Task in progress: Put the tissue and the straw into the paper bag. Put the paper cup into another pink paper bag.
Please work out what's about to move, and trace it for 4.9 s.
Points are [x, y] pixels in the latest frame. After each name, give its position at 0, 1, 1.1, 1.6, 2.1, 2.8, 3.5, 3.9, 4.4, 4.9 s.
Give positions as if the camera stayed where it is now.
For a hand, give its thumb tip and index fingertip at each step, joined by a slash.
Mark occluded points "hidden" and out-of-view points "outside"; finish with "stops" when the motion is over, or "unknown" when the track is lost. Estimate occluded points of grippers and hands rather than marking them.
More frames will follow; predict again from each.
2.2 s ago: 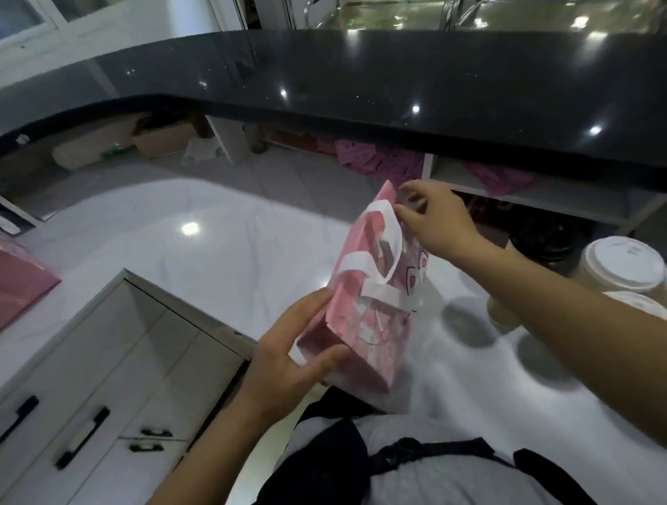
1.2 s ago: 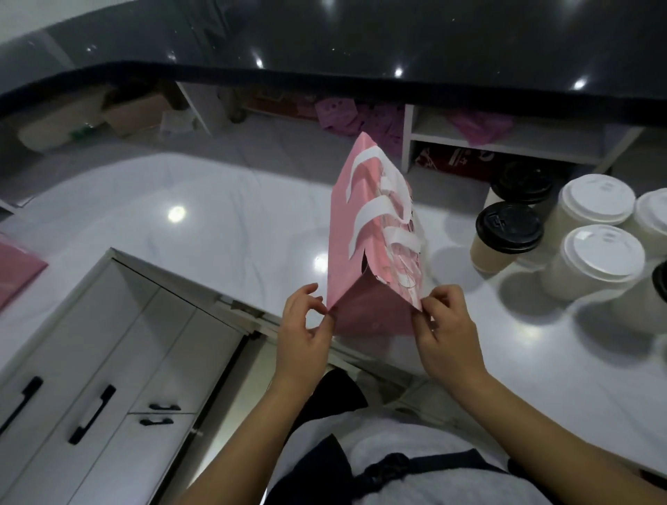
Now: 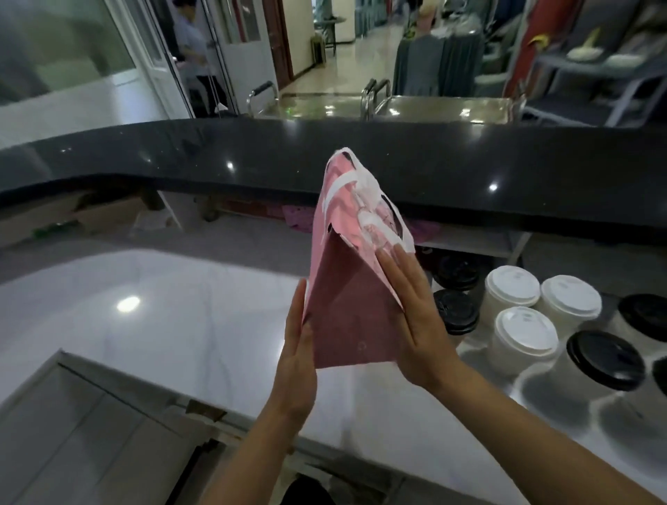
pink paper bag with white handles: [354, 271] [529, 140] [531, 136] [536, 124] stops
pink paper bag with white handles: outside outside outside outside outside outside outside outside [32, 334] [216, 365]
left hand: [311, 315]/[306, 279] [500, 149]/[502, 120] [504, 147]/[505, 120] [505, 160]/[486, 121] [323, 295]/[294, 243] outside outside outside outside outside
right hand: [389, 291]/[384, 250] [570, 142]/[579, 109] [574, 139]/[584, 109] [568, 168]/[612, 120] [354, 270]/[353, 219] outside outside outside outside [33, 304]/[40, 301]

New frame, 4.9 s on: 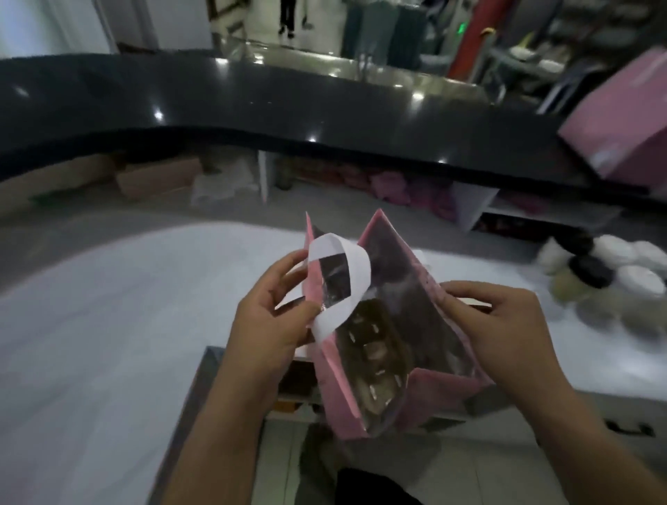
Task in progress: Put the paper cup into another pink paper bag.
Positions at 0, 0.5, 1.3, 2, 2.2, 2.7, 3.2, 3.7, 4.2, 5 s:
pink paper bag with white handles: [391, 338] [565, 289] [606, 249] [616, 241] [600, 251] [603, 248] [592, 261] [590, 256] [591, 251] [604, 240]
white paper cup with black lid: [563, 249] [563, 249] [563, 249] [580, 224] [621, 197] [605, 222] [558, 243] [518, 274] [506, 275] [514, 270]
left hand: [332, 291]/[316, 247] [543, 243]/[523, 213] [574, 220]/[562, 198] [634, 250]/[601, 234] [608, 262]/[597, 246] [555, 257]/[580, 223] [558, 246]/[555, 199] [539, 249]/[537, 213] [543, 247]/[548, 206] [588, 260]/[583, 210]
right hand: [438, 289]/[433, 286] [603, 267]/[602, 263] [612, 232]/[610, 218] [598, 231]/[588, 197] [642, 208]/[630, 167] [637, 233]/[607, 182] [577, 255]/[549, 215] [539, 277]/[506, 253] [526, 274]/[494, 253] [616, 245]/[604, 224]

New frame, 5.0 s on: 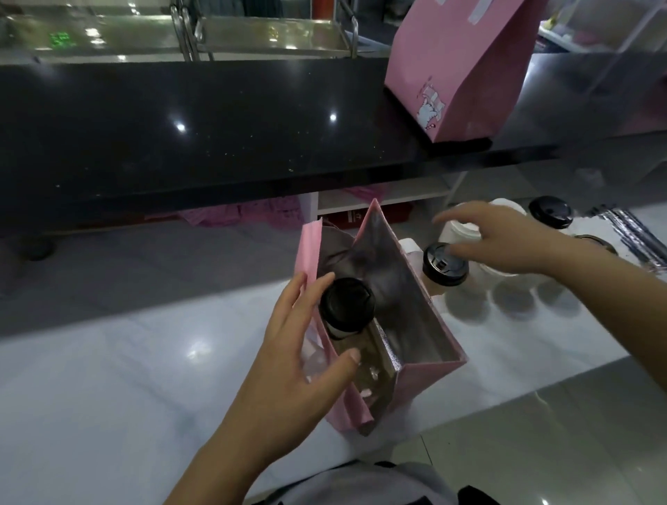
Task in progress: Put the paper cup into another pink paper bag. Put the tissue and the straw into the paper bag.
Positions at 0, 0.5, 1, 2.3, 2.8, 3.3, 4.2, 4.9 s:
pink paper bag with white handles: [377, 323] [372, 321] [364, 321] [369, 314] [368, 316] [374, 318] [351, 321] [351, 321]
brown paper cup with black lid: [443, 269] [434, 271] [459, 235] [372, 345] [368, 376] [368, 378] hidden hidden
left hand: [370, 351]/[344, 272] [406, 361]/[407, 301] [432, 399]/[426, 370] [378, 429]/[311, 301] [376, 435]/[340, 312] [369, 441]/[339, 317] [629, 467]/[578, 300] outside
right hand: [446, 252]/[431, 222] [441, 282]/[416, 248] [457, 252]/[439, 211] [380, 366]/[328, 328] [383, 393]/[336, 360] [375, 391]/[332, 360] [657, 374]/outside outside

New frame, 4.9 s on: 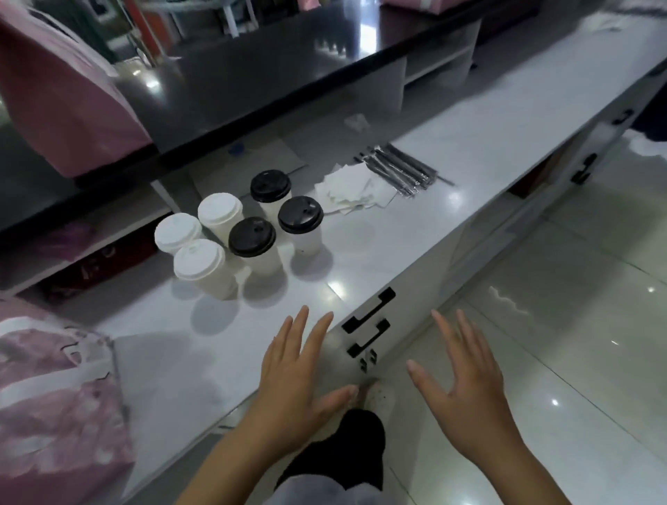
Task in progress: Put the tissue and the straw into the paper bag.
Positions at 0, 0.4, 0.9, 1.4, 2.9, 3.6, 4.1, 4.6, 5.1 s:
white tissues: [348, 184] [348, 184] [349, 180] [358, 183] [427, 156] [428, 142] [435, 141] [436, 142] [450, 133]
left hand: [356, 385]/[329, 309] [391, 208]/[370, 181] [340, 185]/[325, 179] [352, 186]/[344, 181] [355, 205]/[344, 212] [424, 139]/[420, 138] [428, 143]/[427, 140] [420, 149]/[421, 137] [403, 165]/[390, 171]
right hand: [414, 364]/[433, 308] [453, 259]/[464, 231] [457, 195]/[452, 176] [443, 136]/[430, 127] [437, 143]/[434, 139] [434, 127]/[432, 123] [438, 128]/[437, 118] [442, 126]/[435, 122] [457, 125]/[457, 114]

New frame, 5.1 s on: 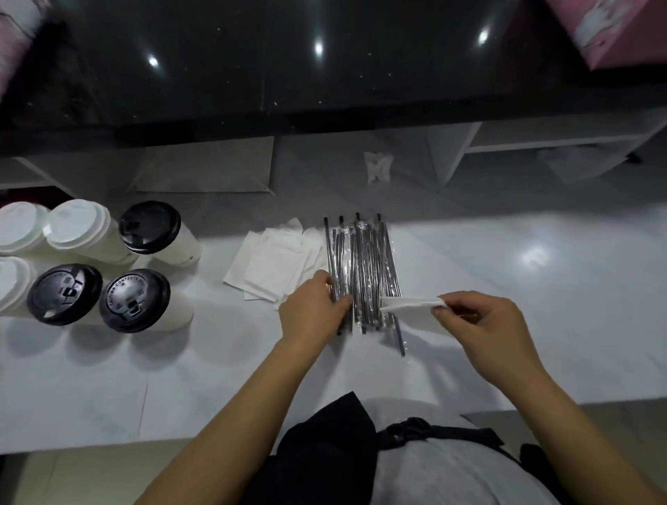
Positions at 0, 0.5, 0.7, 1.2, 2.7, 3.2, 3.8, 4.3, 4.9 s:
white tissues: [415, 311] [408, 301] [400, 296] [402, 293] [411, 293] [424, 298] [415, 322] [345, 415] outside
black wrapped straws: [333, 271] [337, 270] [336, 271] [325, 277] [412, 292] [420, 291] [420, 290] [329, 391] outside
left hand: [348, 290]/[332, 282] [338, 296]/[328, 291] [334, 298]/[329, 289] [312, 313]/[315, 308] [380, 302]/[360, 263] [411, 314]/[411, 276] [422, 337]/[425, 307] [338, 420]/[313, 414] outside
right hand: [435, 308]/[434, 303] [428, 297]/[423, 294] [421, 290]/[414, 287] [416, 283]/[412, 281] [414, 284]/[406, 278] [419, 282]/[416, 276] [418, 314]/[411, 311] [347, 394]/[335, 386] outside

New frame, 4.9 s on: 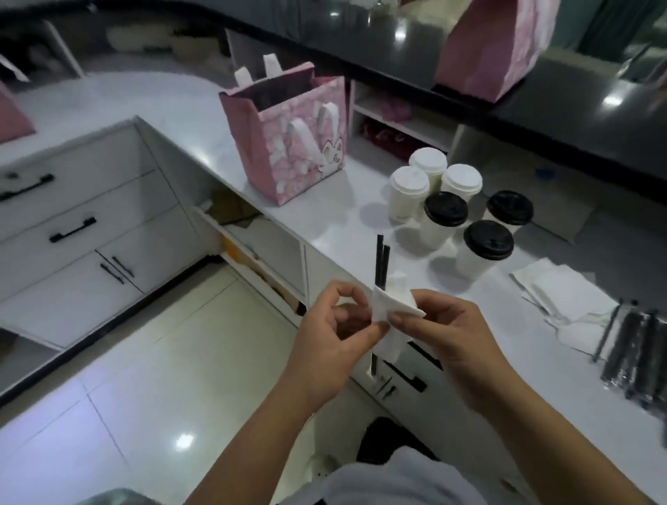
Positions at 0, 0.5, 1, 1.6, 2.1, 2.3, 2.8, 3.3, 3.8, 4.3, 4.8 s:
pink paper bag with white handles: [289, 135] [289, 135] [294, 139] [296, 137] [289, 136] [296, 133] [314, 172] [308, 161] [294, 146] [293, 143] [295, 148]
white tissues: [394, 318] [291, 144] [281, 18] [274, 89] [258, 83] hidden hidden hidden hidden hidden hidden
black wrapped straws: [379, 292] [280, 134] [270, 16] hidden hidden hidden hidden hidden hidden hidden hidden
left hand: [386, 324]/[368, 306] [271, 174]/[257, 149] [263, 76]/[260, 46] [252, 58]/[259, 41] [254, 49]/[259, 38] [268, 48]/[273, 41] [230, 37]/[240, 32] [234, 108]/[257, 85] [232, 72]/[254, 69] [244, 70]/[261, 41] [252, 73]/[258, 53]
right hand: [394, 316]/[386, 308] [284, 148]/[282, 138] [281, 25]/[276, 9] [280, 85]/[275, 92] [262, 83]/[261, 83] [293, 38]/[296, 37] [322, 123]/[310, 115] [302, 116]/[307, 130] [282, 102]/[289, 84] [290, 92]/[296, 89] [305, 103]/[303, 83]

